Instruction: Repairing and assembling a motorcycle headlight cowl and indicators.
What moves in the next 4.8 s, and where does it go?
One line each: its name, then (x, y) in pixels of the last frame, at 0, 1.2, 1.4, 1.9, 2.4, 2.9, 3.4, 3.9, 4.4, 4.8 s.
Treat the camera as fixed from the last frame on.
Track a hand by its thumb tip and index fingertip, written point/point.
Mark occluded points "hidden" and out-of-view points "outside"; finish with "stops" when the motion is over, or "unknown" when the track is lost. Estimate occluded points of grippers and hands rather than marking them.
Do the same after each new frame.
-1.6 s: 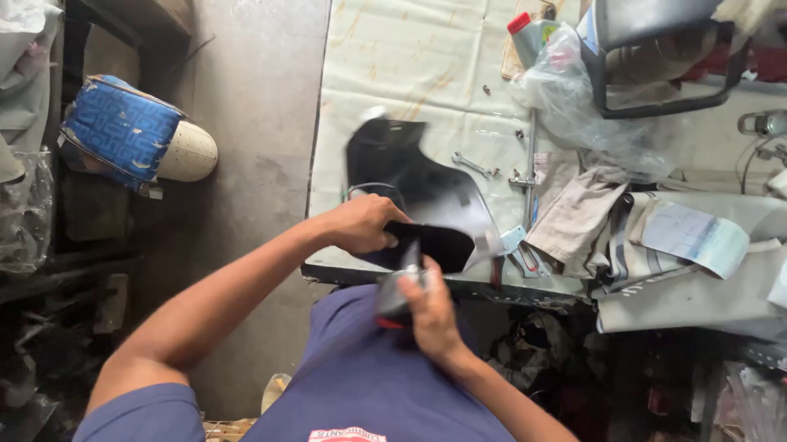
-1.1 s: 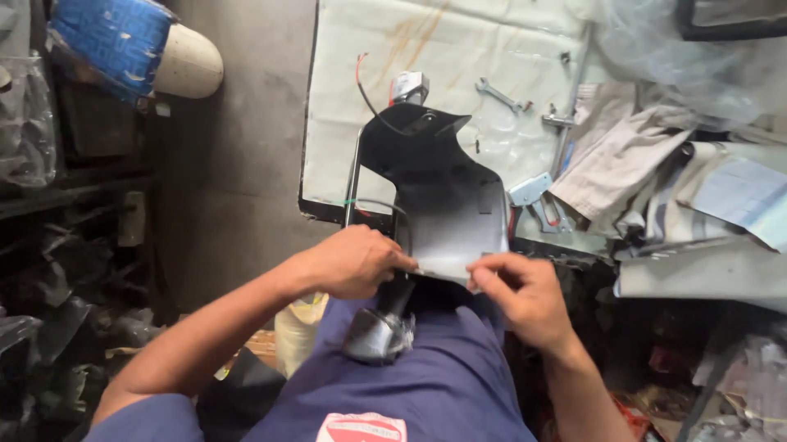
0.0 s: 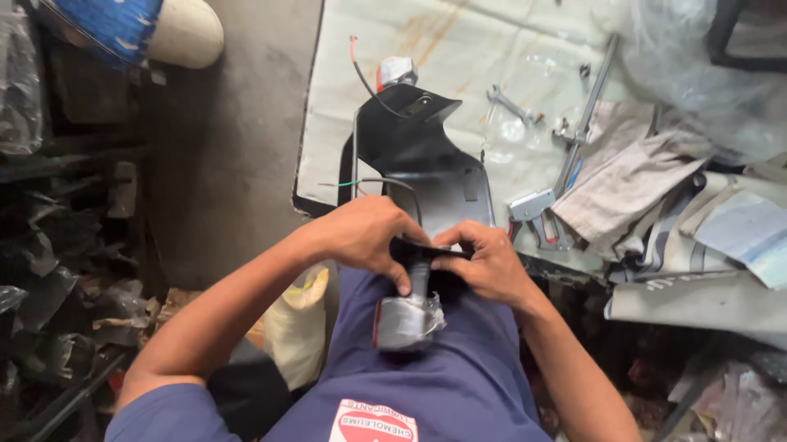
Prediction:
black headlight cowl: (421, 178) (426, 148) (418, 147) (417, 135) (424, 137) (427, 139) (436, 137) (446, 140) (440, 149) (430, 151)
plastic-wrapped turn indicator: (407, 318) (455, 296) (456, 292) (447, 292) (459, 305) (466, 320) (447, 279) (460, 274) (462, 281) (450, 296)
left hand: (401, 294)/(423, 246) (408, 248)/(443, 225) (407, 244)/(441, 225) (398, 244)/(437, 212) (405, 241)/(431, 207) (398, 249)/(439, 214) (404, 241)/(438, 214) (408, 241)/(439, 221) (420, 246)/(444, 225) (411, 250)/(445, 229)
right hand: (437, 264)/(437, 247) (446, 305)/(458, 259) (443, 299)/(455, 258) (437, 297)/(457, 258) (444, 312)/(462, 283) (450, 316)/(466, 294) (433, 280)/(453, 253) (445, 275)/(456, 250) (449, 277)/(464, 256) (442, 284)/(453, 261)

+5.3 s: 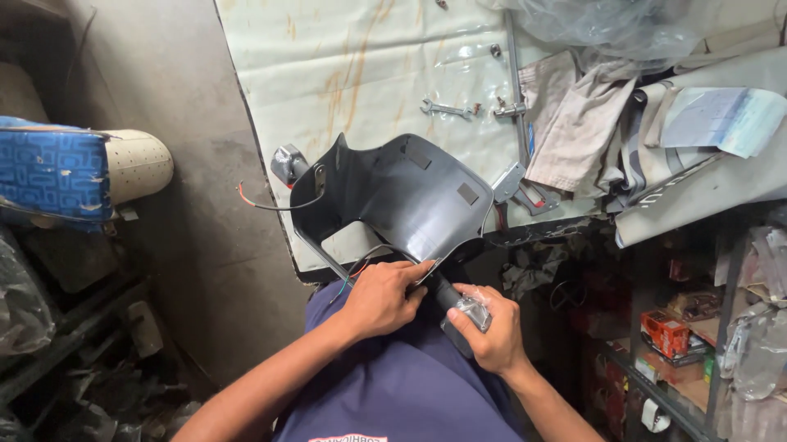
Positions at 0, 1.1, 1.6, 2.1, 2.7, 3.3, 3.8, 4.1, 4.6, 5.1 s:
black headlight cowl: (396, 200) (376, 202) (340, 201) (343, 202) (343, 193) (347, 185) (346, 187) (347, 187) (344, 193) (348, 194)
plastic-wrapped turn indicator: (466, 318) (485, 313) (492, 306) (472, 291) (484, 287) (490, 269) (508, 292) (499, 278) (512, 304) (490, 281)
oval metal mounting plate: hidden hidden (403, 227) (401, 224) (400, 211) (404, 207) (406, 203) (406, 201) (403, 213) (403, 215)
left hand: (422, 291)/(435, 263) (401, 282)/(430, 253) (378, 253)/(413, 239) (384, 251)/(410, 226) (373, 241)/(405, 218) (379, 239)/(404, 213) (380, 239)/(404, 210) (382, 235)/(407, 206) (376, 247)/(405, 218) (377, 248)/(408, 218)
right hand: (453, 311)/(456, 288) (487, 304)/(469, 286) (501, 283)/(489, 279) (478, 266)/(473, 255) (487, 275)/(489, 257) (485, 259)/(483, 254) (490, 301)/(509, 270) (487, 283)/(495, 250) (493, 324)/(499, 289) (470, 291)/(476, 271)

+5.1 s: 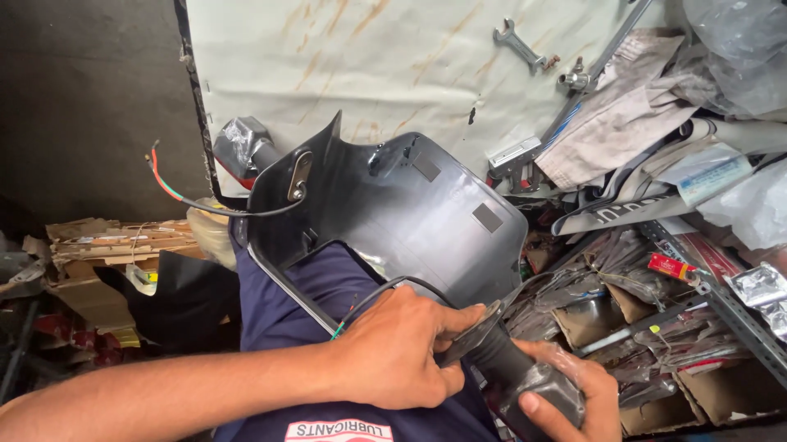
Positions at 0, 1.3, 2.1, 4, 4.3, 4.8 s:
black headlight cowl: (387, 221) (467, 197) (468, 203) (445, 196) (434, 184) (435, 189)
plastic-wrapped turn indicator: (537, 395) (418, 357) hidden hidden hidden (447, 352)
oval metal mounting plate: (484, 317) (425, 330) (443, 329) (442, 304) (440, 312) (437, 314)
left hand: (447, 371)/(480, 309) (394, 346)/(419, 327) (438, 349)/(452, 334) (443, 331)/(455, 304) (425, 341)/(447, 309) (421, 343)/(444, 314)
right hand: (517, 407)/(510, 355) (398, 350)/(423, 320) (401, 394)/(372, 384) (408, 407)/(397, 370) (430, 332)/(423, 296) (449, 245)/(435, 235)

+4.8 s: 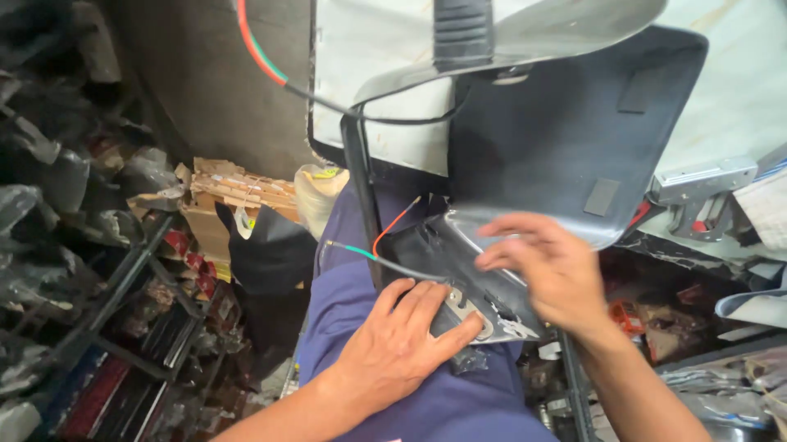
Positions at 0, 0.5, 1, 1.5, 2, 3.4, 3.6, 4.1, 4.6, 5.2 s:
black headlight cowl: (504, 166) (503, 158) (502, 161) (503, 162) (504, 163) (506, 156) (515, 153) (529, 169) (516, 247) (482, 194)
plastic-wrapped turn indicator: (467, 361) hidden hidden hidden hidden hidden hidden (457, 327) (512, 423) (501, 412)
oval metal mounting plate: (469, 313) (463, 307) (465, 305) (467, 303) (463, 305) (466, 298) (471, 296) (486, 299) (512, 330) (510, 328)
left hand: (441, 341)/(476, 314) (442, 332)/(466, 308) (441, 336)/(477, 306) (448, 341)/(475, 313) (448, 341)/(470, 313) (451, 323)/(476, 308) (450, 327)/(484, 308) (443, 311)/(502, 300) (480, 360)/(526, 321) (447, 349)/(515, 315)
right hand: (510, 247)/(497, 234) (459, 277)/(446, 269) (461, 292)/(447, 282) (461, 292)/(444, 280) (456, 286)/(443, 280) (457, 276)/(448, 272) (496, 257)/(490, 255) (442, 346)/(453, 302) (509, 430)/(524, 389) (493, 414)/(515, 371)

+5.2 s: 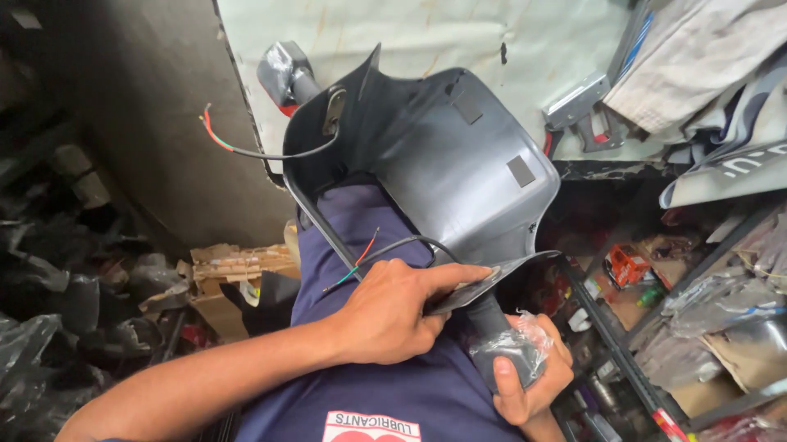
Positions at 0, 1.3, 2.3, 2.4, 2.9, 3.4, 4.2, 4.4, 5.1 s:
black headlight cowl: (424, 178) (427, 160) (433, 150) (434, 149) (422, 180) (403, 202) (436, 197) (420, 185) (471, 238)
plastic-wrapped turn indicator: (507, 352) (501, 335) (502, 327) (501, 328) (514, 304) (497, 327) (566, 334) (677, 359) (560, 195)
oval metal mounting plate: (484, 277) (472, 260) (466, 252) (466, 249) (455, 227) (431, 210) hidden hidden (398, 255)
left hand: (440, 314)/(485, 266) (454, 279)/(477, 254) (462, 258)/(463, 253) (463, 257)/(462, 253) (466, 254)/(459, 220) (439, 229)/(444, 206) (427, 235)/(429, 213) (422, 233)/(418, 215) (442, 280)/(441, 257)
right hand: (499, 355)/(509, 316) (494, 346)/(502, 300) (484, 327)/(495, 290) (486, 329)/(495, 290) (503, 316)/(514, 279) (527, 334)/(486, 302) (589, 344)/(559, 297) outside/(735, 315) (566, 200)/(566, 179)

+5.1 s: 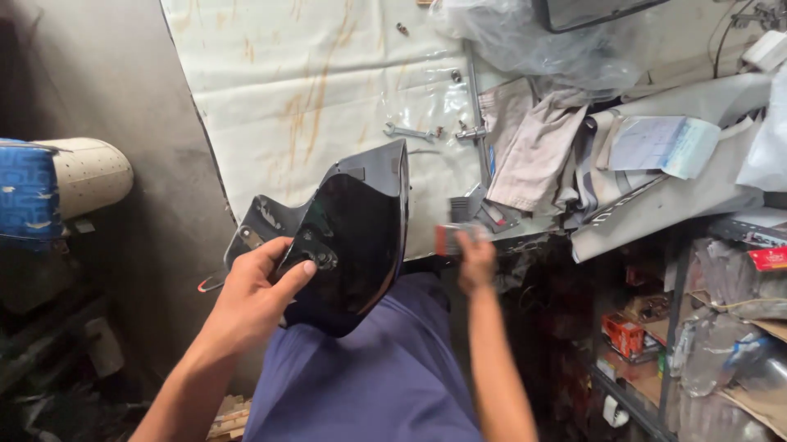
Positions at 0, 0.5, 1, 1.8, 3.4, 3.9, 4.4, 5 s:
black headlight cowl: (332, 239) (341, 232) (314, 214) (337, 199) (337, 229) (344, 162) (354, 167) (346, 162)
plastic-wrapped turn indicator: (462, 233) (439, 228) (444, 211) (444, 211) (444, 211) (444, 211) (444, 211) hidden
oval metal mounting plate: (282, 255) (310, 255) (342, 253) (387, 268) hidden hidden hidden hidden
left hand: (314, 267)/(319, 258) (330, 254)/(326, 252) (347, 258)/(340, 258) (374, 274)/(371, 269) (277, 283)/(293, 275) (273, 237)/(298, 218) (259, 245)/(297, 226) (327, 261)/(305, 228)
right hand: (462, 234)/(462, 221) (464, 200)/(463, 187) (381, 242)/(364, 226) (421, 261)/(426, 248) outside (485, 155)/(473, 154) (299, 229)/(293, 224) (324, 237)/(302, 234)

